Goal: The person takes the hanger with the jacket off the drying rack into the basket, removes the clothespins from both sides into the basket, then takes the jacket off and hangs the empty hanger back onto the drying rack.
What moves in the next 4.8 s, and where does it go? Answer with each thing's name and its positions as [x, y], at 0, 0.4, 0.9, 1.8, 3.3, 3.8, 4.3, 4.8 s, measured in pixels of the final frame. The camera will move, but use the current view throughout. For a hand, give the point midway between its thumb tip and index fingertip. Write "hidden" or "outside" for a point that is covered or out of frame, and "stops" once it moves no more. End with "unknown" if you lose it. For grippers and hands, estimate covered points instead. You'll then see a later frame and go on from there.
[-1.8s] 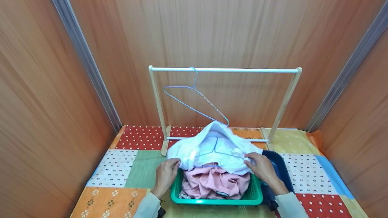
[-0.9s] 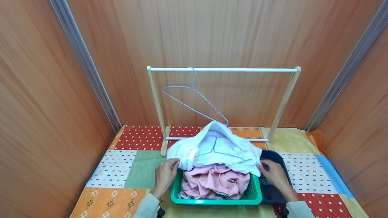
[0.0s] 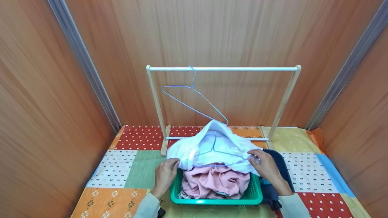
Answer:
right hand: [246, 156] [247, 160] [252, 161] [254, 160] [251, 159] [249, 159] [250, 159] [253, 154]

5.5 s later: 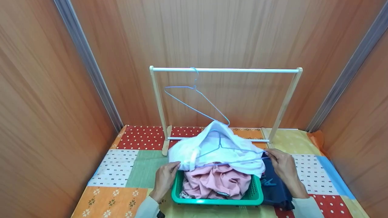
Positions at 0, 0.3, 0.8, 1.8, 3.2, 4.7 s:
blue wire hanger with notched shoulders: [221, 154] [226, 154] [233, 153] [253, 146] [273, 113] [258, 98]
right hand: [264, 152] [270, 152] [279, 152] [302, 153] [315, 141] [294, 119]

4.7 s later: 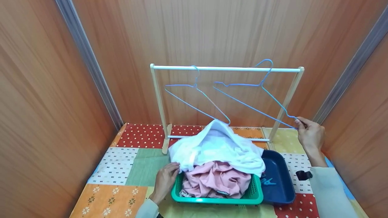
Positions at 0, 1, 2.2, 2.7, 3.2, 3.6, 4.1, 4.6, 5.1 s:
blue wire hanger with notched shoulders: [259, 97] [248, 98] stops
left hand: [177, 168] [177, 168] [177, 168] [177, 168] [177, 167] [174, 163] [173, 163] [181, 163] [193, 175]
right hand: [295, 118] [282, 115] [282, 128] [261, 150] [255, 156] [253, 159] [250, 158] [245, 156] [226, 174]

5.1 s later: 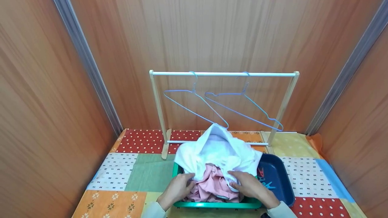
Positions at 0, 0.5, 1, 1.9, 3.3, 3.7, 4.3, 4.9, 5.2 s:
left hand: [192, 179] [184, 169] [175, 157] [176, 157] [184, 160] [178, 150] [176, 154] [174, 149] [177, 143]
right hand: [226, 178] [233, 168] [247, 156] [247, 157] [237, 161] [242, 151] [241, 153] [246, 147] [242, 148]

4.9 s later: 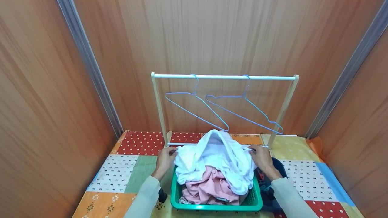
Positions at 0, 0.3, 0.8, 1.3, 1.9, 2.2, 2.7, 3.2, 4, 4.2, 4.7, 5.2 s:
left hand: [175, 151] [178, 146] [197, 162] [199, 187] [184, 156] [177, 152] [175, 156] [178, 149] [204, 184] [202, 180] [171, 164] [166, 164]
right hand: [246, 150] [242, 150] [230, 166] [227, 177] [237, 157] [239, 151] [244, 154] [243, 147] [224, 182] [225, 179] [237, 157] [241, 151]

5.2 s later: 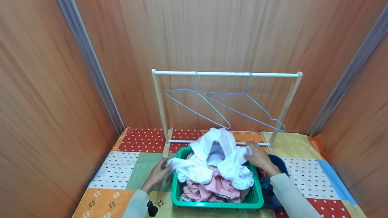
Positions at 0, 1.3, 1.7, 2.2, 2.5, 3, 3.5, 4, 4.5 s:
left hand: [167, 162] [191, 162] [203, 181] [204, 190] [199, 178] [198, 152] [209, 143] [211, 142] [210, 148]
right hand: [242, 148] [238, 161] [231, 181] [226, 191] [229, 178] [229, 157] [220, 146] [220, 145] [222, 150]

